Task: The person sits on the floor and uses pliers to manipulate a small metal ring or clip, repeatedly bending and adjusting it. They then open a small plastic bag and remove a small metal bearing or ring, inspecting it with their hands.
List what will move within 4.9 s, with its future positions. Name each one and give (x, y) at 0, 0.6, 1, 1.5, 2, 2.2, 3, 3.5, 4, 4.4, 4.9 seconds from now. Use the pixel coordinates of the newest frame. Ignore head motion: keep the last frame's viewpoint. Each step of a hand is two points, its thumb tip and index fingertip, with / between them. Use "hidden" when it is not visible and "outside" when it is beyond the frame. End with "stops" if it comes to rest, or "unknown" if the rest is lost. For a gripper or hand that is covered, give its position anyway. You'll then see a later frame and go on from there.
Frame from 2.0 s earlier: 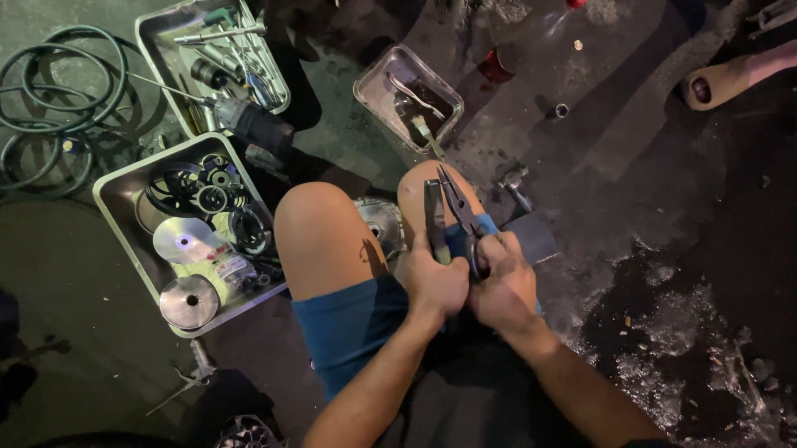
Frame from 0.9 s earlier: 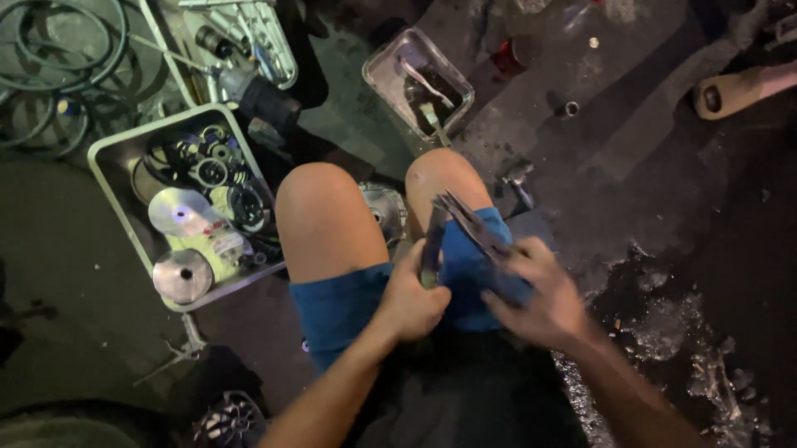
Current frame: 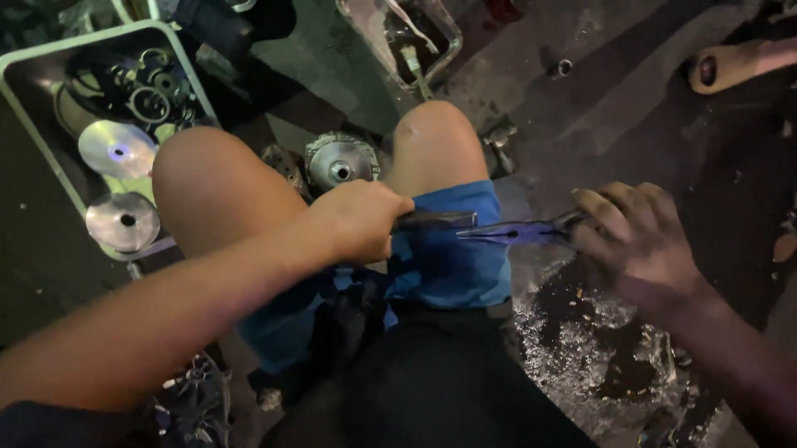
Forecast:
combination pliers: (411, 221) (404, 221) (397, 220) (398, 217) (394, 218) (395, 214) (383, 189) (372, 195) (363, 191) stops
needle-nose pliers: (548, 231) (514, 218) (507, 210) (503, 210) (517, 218) (520, 211) (499, 220) (491, 211) (473, 199) stops
left hand: (377, 233)/(397, 227) (374, 244)/(381, 235) (373, 243)/(375, 235) (374, 237)/(382, 222) (368, 203)/(374, 190) (364, 193)/(374, 184) (368, 158)/(353, 139) (338, 162)/(334, 165) (333, 172)/(320, 158) stops
right hand: (584, 246)/(581, 235) (545, 224)/(546, 202) (530, 201)/(532, 187) (531, 222)/(534, 190) (551, 232)/(547, 212) (546, 225)/(541, 212) (518, 250)/(516, 247) (505, 225)/(503, 219) (476, 212)/(490, 206) (478, 209)/(488, 211) (476, 213)/(491, 214)

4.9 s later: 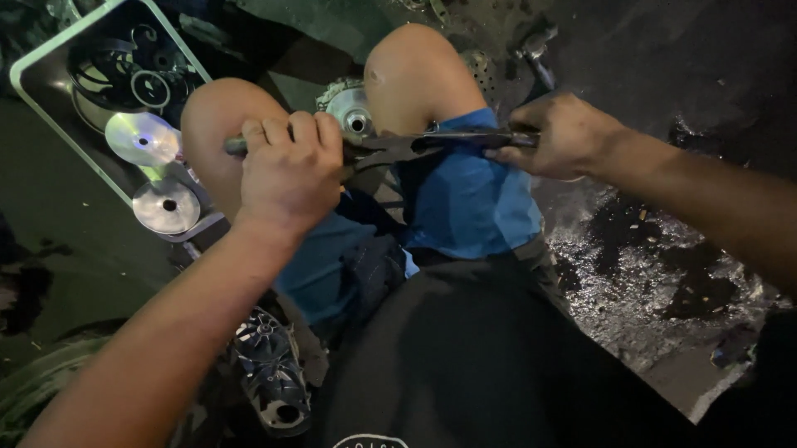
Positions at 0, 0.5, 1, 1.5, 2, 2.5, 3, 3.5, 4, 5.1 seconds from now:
combination pliers: (364, 151) (371, 146) (369, 142) (334, 214) (379, 240) (384, 209) (416, 183) (413, 206) (411, 199) (409, 206)
needle-nose pliers: (493, 138) (499, 135) (498, 134) (532, 206) (567, 158) (543, 168) (566, 152) (582, 146) (574, 153) (563, 152)
small metal circlip: hidden hidden hidden (404, 224) (441, 261) (453, 238) (500, 178) (486, 203) (484, 191) (479, 205)
left hand: (320, 138)/(312, 117) (332, 130)/(318, 112) (323, 141)/(322, 125) (316, 206)/(312, 157) (393, 252)/(394, 181) (375, 214)/(372, 162) (380, 182)/(407, 144) (408, 215)/(433, 170) (396, 203)/(426, 169) (394, 207)/(429, 177)
right hand: (500, 152)/(518, 151) (511, 150)/(521, 138) (506, 152)/(529, 143) (538, 252)/(521, 235) (501, 249)/(468, 233) (457, 242)/(449, 227) (508, 170)/(504, 172) (498, 195)/(489, 192) (509, 184)/(498, 177) (507, 202)/(493, 188)

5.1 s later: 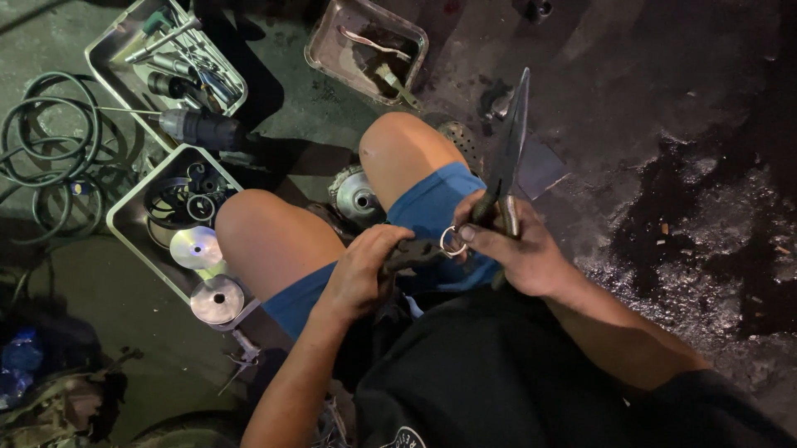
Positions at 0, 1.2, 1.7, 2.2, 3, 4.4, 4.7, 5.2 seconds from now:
combination pliers: (401, 255) (412, 235) (410, 220) (398, 220) (414, 230) (416, 234) (414, 235) (409, 236)
needle-nose pliers: (498, 184) (535, 191) (548, 240) (549, 238) (555, 231) (548, 230) (543, 237) (548, 248)
small metal circlip: (453, 241) (473, 232) (461, 220) (461, 221) hidden hidden hidden (461, 223)
left hand: (390, 259)/(412, 228) (376, 235)/(398, 208) (382, 212)/(393, 196) (378, 189)/(387, 196) (389, 220)/(395, 203) (398, 235)/(384, 217) (404, 230)/(381, 217) (380, 228)/(379, 221)
right hand: (465, 232)/(452, 224) (542, 245)/(540, 192) (588, 290)/(557, 247) (587, 274)/(573, 267) (588, 251)/(575, 241) (560, 252)/(573, 253) (554, 265)/(571, 261) (558, 270)/(567, 276)

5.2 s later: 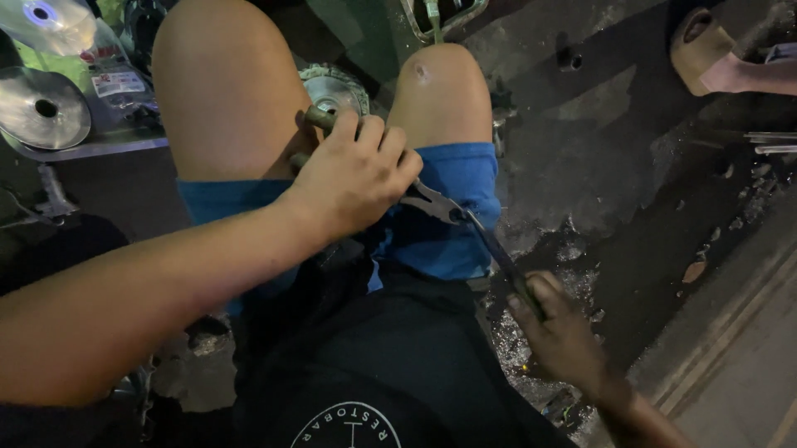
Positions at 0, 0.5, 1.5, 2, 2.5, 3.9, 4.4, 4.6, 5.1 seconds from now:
combination pliers: (418, 197) (423, 191) (417, 188) (415, 188) (401, 182) (394, 225) (393, 204) (392, 202) (406, 192)
needle-nose pliers: (513, 274) (519, 256) (512, 242) (513, 240) (525, 279) (564, 213) (571, 219) (572, 218) (570, 206)
small metal circlip: (467, 213) hidden hidden hidden (465, 219) (449, 254) (446, 228) (445, 225) (467, 208)
left hand: (392, 168)/(394, 159) (416, 151)/(408, 141) (394, 147)/(399, 147) (395, 149)/(398, 149) (353, 152)/(401, 148) (395, 210)/(442, 209) (401, 224)/(435, 170) (405, 220)/(437, 166) (387, 186)/(450, 141)
right hand: (514, 298)/(513, 305) (524, 290)/(532, 272) (511, 271)/(517, 267) (521, 266)/(518, 260) (547, 330)/(516, 297) (468, 274)/(500, 222) (479, 249)/(511, 209) (481, 247)/(515, 208) (487, 225)/(518, 198)

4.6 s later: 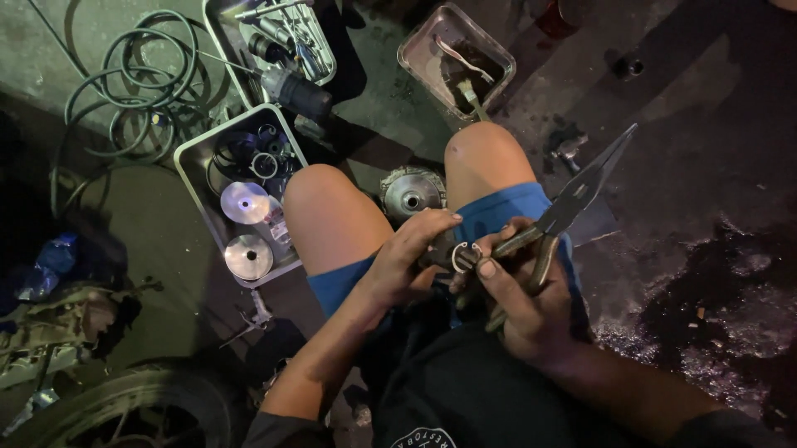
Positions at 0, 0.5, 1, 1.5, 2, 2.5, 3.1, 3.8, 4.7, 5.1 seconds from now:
combination pliers: (432, 253) (440, 243) (444, 242) (445, 244) (439, 248) (436, 264) (423, 268) (415, 268) (415, 257) (414, 248)
needle-nose pliers: (549, 224) (564, 214) (568, 209) (555, 210) (542, 203) (533, 208) (510, 207) (473, 206) (495, 198) (499, 190)
small metal circlip: (466, 258) (478, 241) (487, 230) (479, 236) (468, 243) (469, 270) (459, 276) (436, 275) (440, 256) (443, 244)
left hand: (446, 263)/(458, 217) (428, 243)/(455, 198) (440, 244)/(457, 204) (439, 246)/(456, 211) (447, 247)/(451, 213) (443, 252)/(440, 213) (425, 257)/(432, 228) (421, 261)/(417, 234) (414, 240)/(415, 218) (418, 239)/(418, 210)
right hand: (479, 265)/(504, 230) (497, 249)/(519, 222) (503, 240)/(522, 222) (497, 242)/(517, 219) (486, 253)/(496, 218) (498, 257)/(495, 225) (483, 276)/(476, 229) (443, 274)/(439, 239) (455, 261)/(460, 220) (459, 249)/(464, 215)

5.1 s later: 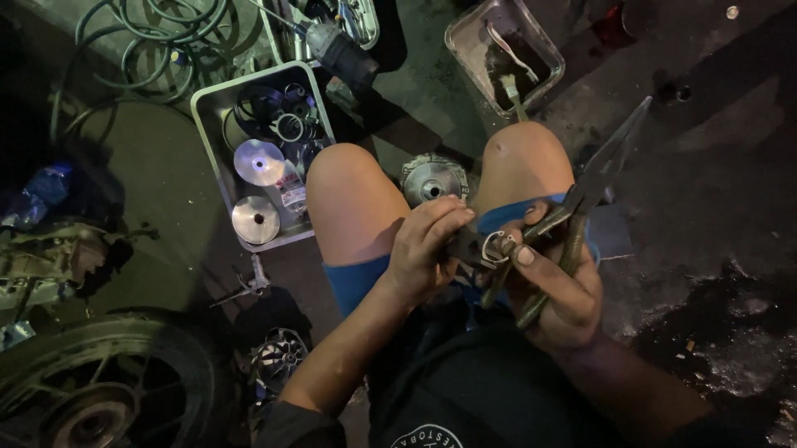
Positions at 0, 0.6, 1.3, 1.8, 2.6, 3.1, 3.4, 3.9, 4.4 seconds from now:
combination pliers: (460, 245) (479, 249) (489, 236) (494, 233) stops
needle-nose pliers: (578, 202) (594, 202) (631, 301) (607, 300) (609, 286) (608, 284) (611, 284) (601, 279) (601, 307)
small metal circlip: (497, 246) (529, 251) (554, 249) (549, 246) (551, 246) (548, 248) stops
left hand: (464, 236)/(471, 205) (483, 245)/(488, 211) (475, 214)/(475, 213) (467, 212)/(488, 200) (482, 218)/(480, 203) (488, 208)/(484, 200) (489, 207)/(484, 200) (483, 205)/(482, 199) (493, 206)/(488, 197)
right hand: (520, 256)/(531, 221) (543, 253)/(550, 222) (627, 353)/(643, 333) (634, 365)/(625, 336) (607, 307)/(619, 311) (605, 313)/(610, 318) (618, 317)/(617, 317) (609, 303)/(618, 323) (594, 346)/(601, 314)

